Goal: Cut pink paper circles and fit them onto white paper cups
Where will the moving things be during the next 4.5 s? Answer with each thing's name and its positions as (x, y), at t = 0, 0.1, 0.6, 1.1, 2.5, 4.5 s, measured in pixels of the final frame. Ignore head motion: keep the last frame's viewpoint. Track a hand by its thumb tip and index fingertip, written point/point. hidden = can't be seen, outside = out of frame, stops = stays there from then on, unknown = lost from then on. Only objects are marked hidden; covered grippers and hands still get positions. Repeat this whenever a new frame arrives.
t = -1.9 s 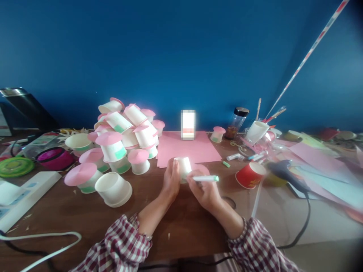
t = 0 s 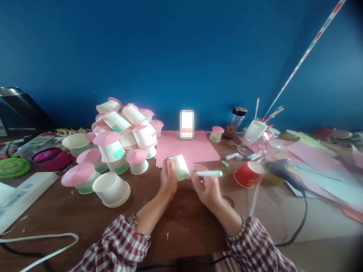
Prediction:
white marker with green end: (208, 174) (207, 174) (206, 173) (205, 173) (210, 174) (214, 167)
right hand: (192, 174)/(190, 178) (193, 173)/(191, 177) (192, 174)/(191, 178) (191, 174)/(190, 178) (195, 172)/(191, 174) (202, 166)/(199, 170)

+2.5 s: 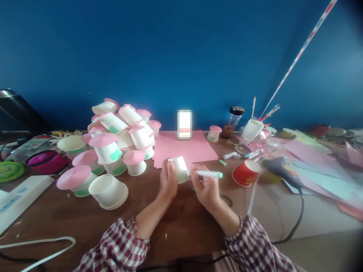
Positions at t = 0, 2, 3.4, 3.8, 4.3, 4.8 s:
white marker with green end: (208, 174) (212, 167) (213, 171) stops
right hand: (192, 172)/(189, 174) (199, 166)/(197, 170) (197, 170)/(195, 169) stops

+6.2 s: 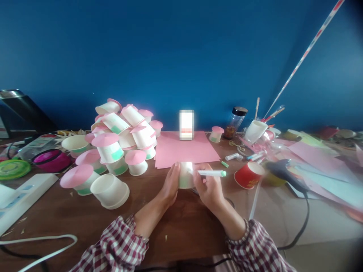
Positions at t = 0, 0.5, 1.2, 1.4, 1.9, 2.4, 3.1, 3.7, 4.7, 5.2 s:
white marker with green end: (210, 173) (217, 166) (212, 173) (211, 172) (211, 172) (214, 171) stops
right hand: (196, 172)/(194, 173) (203, 166)/(200, 169) (196, 171)/(193, 171) (196, 171)/(193, 171) (195, 171)/(193, 172) (197, 170)/(195, 171) (199, 169)/(197, 171) stops

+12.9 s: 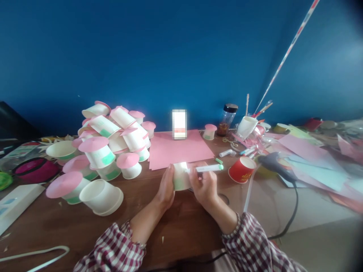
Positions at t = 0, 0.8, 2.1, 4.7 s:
white marker with green end: (207, 168) (207, 169) (215, 168) (205, 171)

